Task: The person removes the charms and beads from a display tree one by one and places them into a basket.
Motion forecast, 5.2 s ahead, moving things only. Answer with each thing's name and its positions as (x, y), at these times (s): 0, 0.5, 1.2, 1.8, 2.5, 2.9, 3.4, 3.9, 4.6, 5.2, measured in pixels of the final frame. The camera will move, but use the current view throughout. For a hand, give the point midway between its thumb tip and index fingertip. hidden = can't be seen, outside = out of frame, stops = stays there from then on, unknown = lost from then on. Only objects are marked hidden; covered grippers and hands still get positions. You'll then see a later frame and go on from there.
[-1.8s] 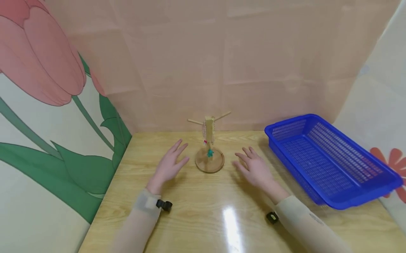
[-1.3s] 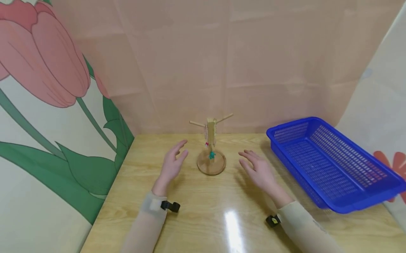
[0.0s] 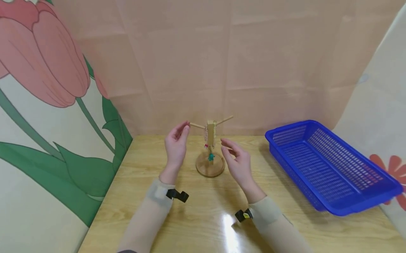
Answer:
yellow bead bracelet: (215, 129) (215, 129) (215, 129) (215, 128) (220, 125) (224, 122) (226, 120) (230, 118) (234, 114) (241, 113)
right hand: (230, 143) (226, 135) (221, 130) (224, 126) (230, 121) (234, 118) (236, 116) (240, 114) (244, 110) (251, 109)

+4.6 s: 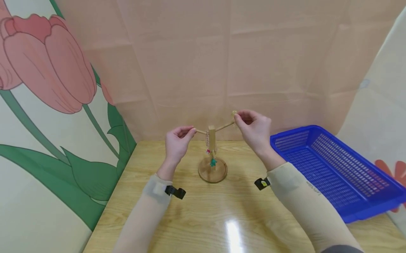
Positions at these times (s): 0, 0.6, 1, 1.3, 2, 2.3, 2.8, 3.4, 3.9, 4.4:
yellow bead bracelet: (234, 119) (241, 118) (252, 120) (263, 123) (280, 127) (292, 129) (301, 135) (303, 145) (305, 160) (304, 166)
right hand: (244, 114) (250, 113) (263, 115) (274, 118) (293, 122) (304, 122) (312, 128) (313, 140) (314, 155) (312, 160)

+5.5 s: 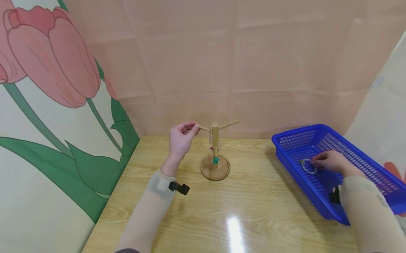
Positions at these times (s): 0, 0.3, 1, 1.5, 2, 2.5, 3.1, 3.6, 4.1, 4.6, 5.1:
right hand: (321, 163) (321, 164) (325, 164) (326, 156) (321, 148) (309, 142) (280, 148) (248, 147) (236, 145) (233, 146) (233, 147)

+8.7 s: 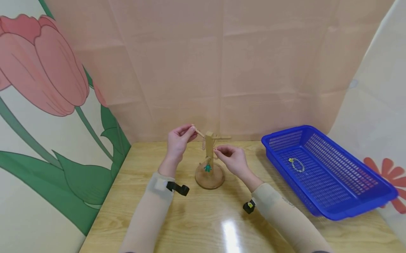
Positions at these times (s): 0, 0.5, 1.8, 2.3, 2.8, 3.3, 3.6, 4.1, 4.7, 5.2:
pink bead bracelet: (216, 143) (216, 143) (216, 145) (217, 144) (217, 143) (217, 142) (218, 141) (219, 139) (223, 138) (232, 137)
right hand: (223, 151) (223, 150) (225, 146) (225, 142) (225, 138) (227, 137) (228, 135) (229, 134) (234, 133) (241, 131)

